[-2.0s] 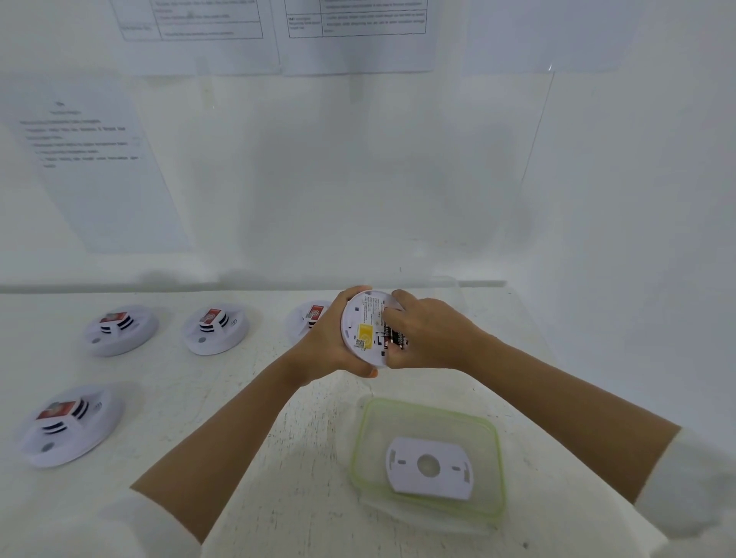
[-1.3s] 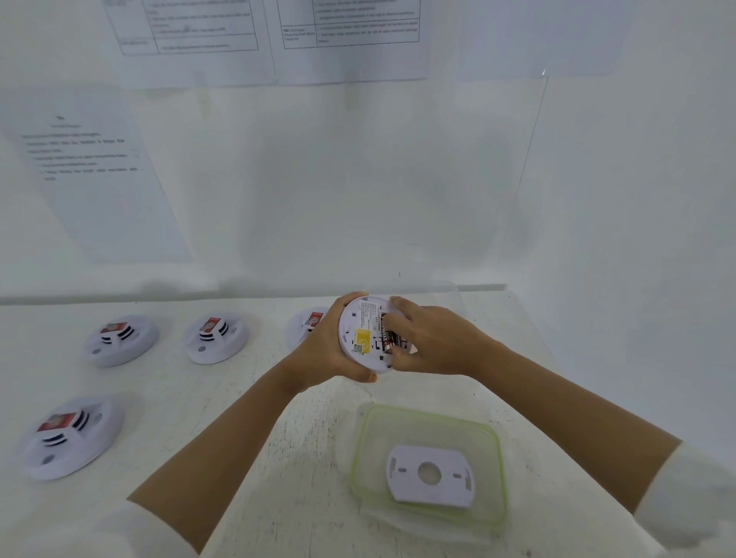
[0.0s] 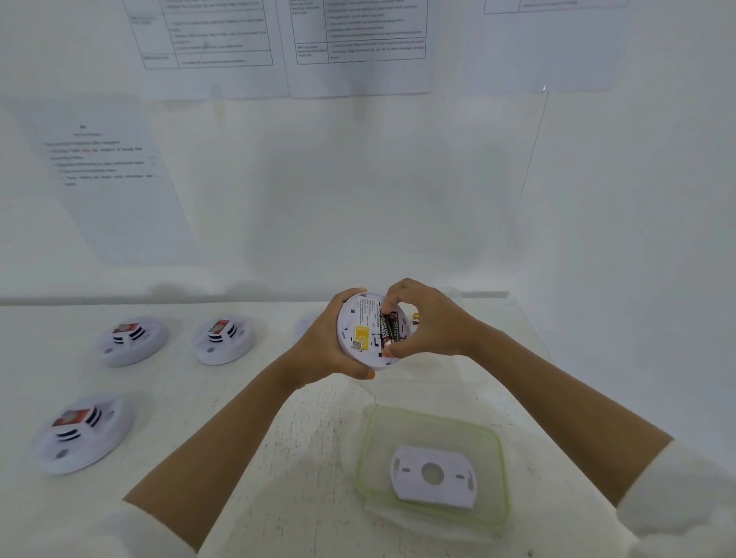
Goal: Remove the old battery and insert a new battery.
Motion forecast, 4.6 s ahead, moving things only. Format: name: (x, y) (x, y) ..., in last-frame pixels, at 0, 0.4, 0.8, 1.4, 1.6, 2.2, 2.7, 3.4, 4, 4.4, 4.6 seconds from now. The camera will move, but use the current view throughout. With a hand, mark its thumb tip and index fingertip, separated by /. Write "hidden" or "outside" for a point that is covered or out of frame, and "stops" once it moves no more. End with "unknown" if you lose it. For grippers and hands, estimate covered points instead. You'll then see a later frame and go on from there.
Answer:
white round smoke alarm: (373, 330) (365, 324) (354, 318) (340, 318) (344, 318) (351, 324) (351, 327) (343, 316) (341, 313) (346, 304) (351, 304)
black AA battery: (391, 328) (383, 323) (384, 314) (380, 364) (379, 372) stops
black AA battery: hidden hidden (374, 318) (359, 315) (362, 316) (370, 322) (370, 326) (398, 312) (386, 374) stops
left hand: (376, 376)/(370, 300) (368, 372)/(364, 295) (355, 367)/(352, 288) (345, 363)/(336, 287) (348, 365)/(340, 289) (354, 372)/(346, 293) (353, 374)/(348, 297) (346, 362)/(336, 288) (346, 358)/(335, 284) (349, 346)/(338, 277) (353, 344)/(343, 279)
right hand: (385, 352)/(383, 313) (380, 345)/(374, 307) (381, 338)/(385, 299) (374, 386)/(382, 358) (372, 377)/(382, 361) (361, 320)/(371, 308) (358, 323)/(373, 310) (398, 298)/(402, 293) (395, 352)/(394, 344) (378, 323)/(381, 313) (382, 323)/(387, 324)

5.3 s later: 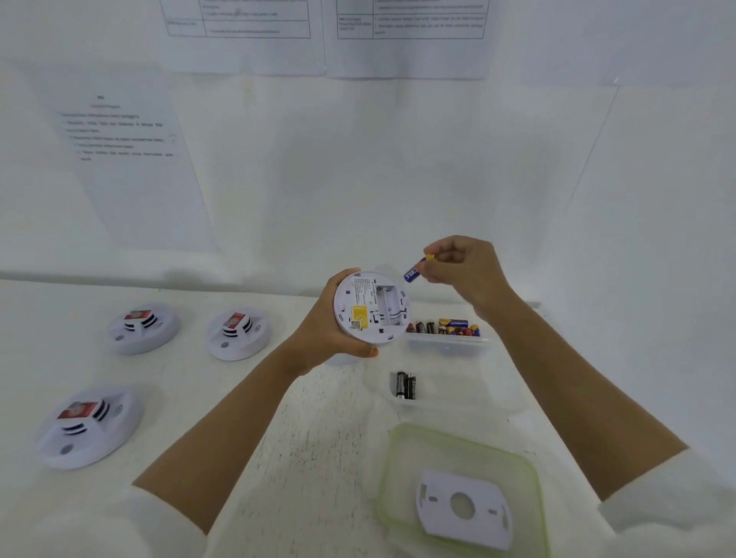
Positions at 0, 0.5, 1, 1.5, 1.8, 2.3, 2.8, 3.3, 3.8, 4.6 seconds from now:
white round smoke alarm: (371, 307) (373, 315) (381, 304) (385, 312) (376, 304) (383, 297) (383, 295) (385, 307) (386, 324) (409, 379)
purple and yellow AA battery: (419, 268) (393, 319) (396, 301) (397, 310) (387, 303) (392, 296) (393, 294) (398, 307) (401, 324) (427, 378)
purple and red AA battery: hidden hidden hidden hidden hidden hidden hidden (428, 274) (413, 317) (438, 370)
left hand: (375, 356)/(367, 279) (376, 371)/(369, 285) (384, 366)/(376, 273) (389, 371)/(384, 282) (378, 359)/(372, 274) (382, 343)/(377, 270) (383, 341)/(378, 268) (390, 365)/(383, 277) (390, 392)/(384, 293) (421, 463)/(405, 336)
right hand: (419, 268)/(424, 256) (395, 337)/(392, 314) (392, 318)/(390, 288) (391, 315)/(392, 293) (419, 280)/(410, 271) (400, 329)/(405, 323) (401, 330)/(399, 318) (426, 267)/(435, 253) (413, 310)/(412, 299) (438, 353)/(431, 364)

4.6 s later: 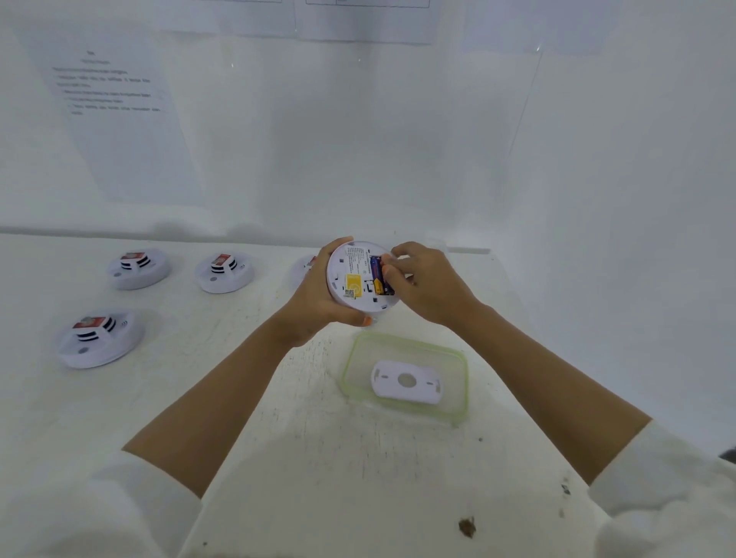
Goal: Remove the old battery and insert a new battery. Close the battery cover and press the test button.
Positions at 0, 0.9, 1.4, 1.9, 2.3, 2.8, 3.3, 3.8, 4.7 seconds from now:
white round smoke alarm: (363, 276) (335, 341) (349, 309) (353, 279) (350, 271) (351, 272) (351, 272) (348, 271) (342, 270)
white battery cover plate: (406, 381) (404, 379) (414, 283) (359, 281) (355, 271) (356, 270) (355, 269) stops
purple and yellow AA battery: (377, 275) (348, 340) (362, 307) hidden hidden hidden hidden hidden hidden
purple and red AA battery: (388, 275) (360, 340) (374, 309) hidden hidden hidden hidden hidden hidden
left hand: (370, 330)/(362, 249) (329, 401)/(334, 308) (348, 365)/(350, 277) (356, 333)/(360, 253) (352, 317)/(359, 244) (350, 317)/(356, 247) (350, 317)/(356, 244) (351, 316)/(353, 245) (349, 312)/(339, 240)
right hand: (387, 258)/(384, 273) (395, 400)/(399, 358) (405, 309)/(411, 261) (352, 308)/(346, 257) (346, 294)/(343, 245) (350, 297)/(352, 250) (348, 292)/(351, 250) (343, 290)/(349, 250) (338, 286)/(335, 241)

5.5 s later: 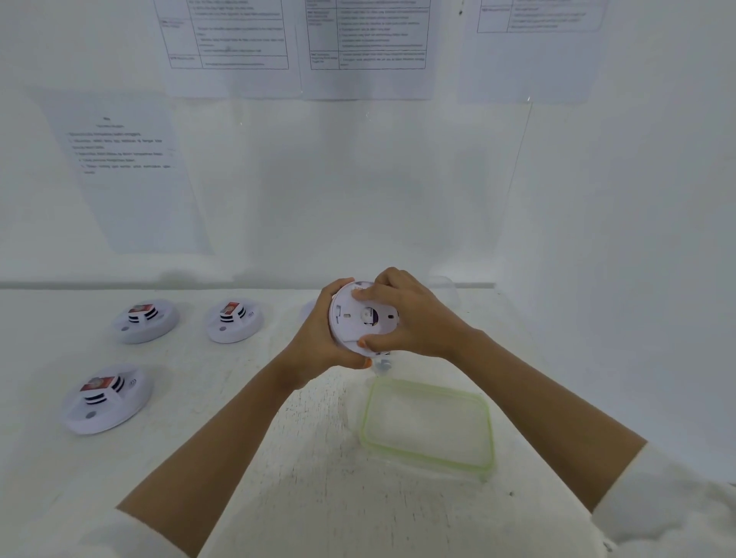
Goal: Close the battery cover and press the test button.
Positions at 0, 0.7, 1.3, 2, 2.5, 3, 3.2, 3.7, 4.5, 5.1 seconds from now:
white round smoke alarm: (365, 319) (358, 312) (320, 325) (267, 367) (269, 370) (270, 372) (269, 372) (267, 372) stops
left hand: (375, 364)/(363, 287) (369, 357)/(349, 282) (337, 359)/(309, 280) (256, 388)/(250, 339) (254, 386)/(249, 341) (256, 384)/(252, 342) (254, 382)/(251, 342) (254, 385)/(249, 340) (240, 383)/(251, 347) (238, 383)/(249, 348)
right hand: (361, 339)/(355, 291) (353, 328)/(349, 278) (321, 322)/(327, 296) (247, 383)/(283, 342) (253, 390)/(289, 350) (257, 393)/(290, 350) (258, 393)/(290, 350) (263, 382)/(280, 343) (274, 380)/(269, 351) (277, 378)/(270, 351)

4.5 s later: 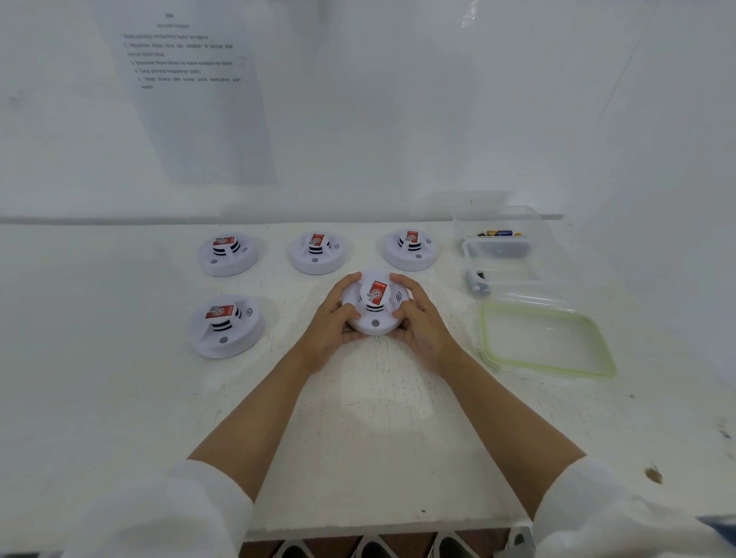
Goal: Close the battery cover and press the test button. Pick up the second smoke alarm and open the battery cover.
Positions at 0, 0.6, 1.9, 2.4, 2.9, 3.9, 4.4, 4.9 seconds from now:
white round smoke alarm: (375, 303) (375, 302) (374, 303) (374, 303) (377, 305) (383, 318) stops
left hand: (356, 308)/(361, 274) (355, 309)/(361, 275) (354, 309)/(360, 276) (354, 309)/(359, 277) (361, 310)/(364, 277) (371, 312)/(363, 281) (386, 261)/(378, 231) (413, 256)/(400, 222)
right hand: (390, 305)/(385, 277) (392, 303)/(385, 277) (392, 303)/(386, 278) (393, 303)/(386, 279) (395, 309)/(388, 281) (402, 313)/(397, 287) (411, 249)/(411, 228) (415, 235)/(421, 223)

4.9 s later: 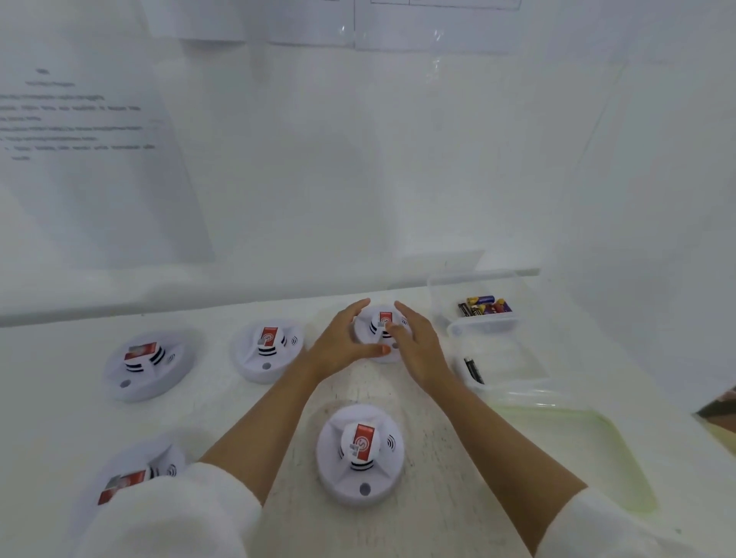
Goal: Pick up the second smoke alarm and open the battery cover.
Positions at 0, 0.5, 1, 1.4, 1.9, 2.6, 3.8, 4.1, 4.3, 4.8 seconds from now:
white round smoke alarm: (383, 330) (382, 332) (382, 301) (466, 300) (531, 319) (530, 294) (527, 316) stops
left hand: (389, 346)/(369, 300) (391, 361)/(369, 308) (392, 328)/(366, 267) (483, 331)/(444, 261) (557, 348)/(509, 285) (568, 340)/(520, 285) (552, 368)/(513, 277) (546, 367)/(514, 278) (539, 364)/(512, 279) (539, 365)/(513, 279)
right hand: (389, 320)/(394, 301) (384, 327)/(386, 308) (394, 298)/(393, 271) (477, 296)/(476, 267) (539, 315)/(534, 291) (567, 289)/(526, 296) (546, 317)/(536, 282) stops

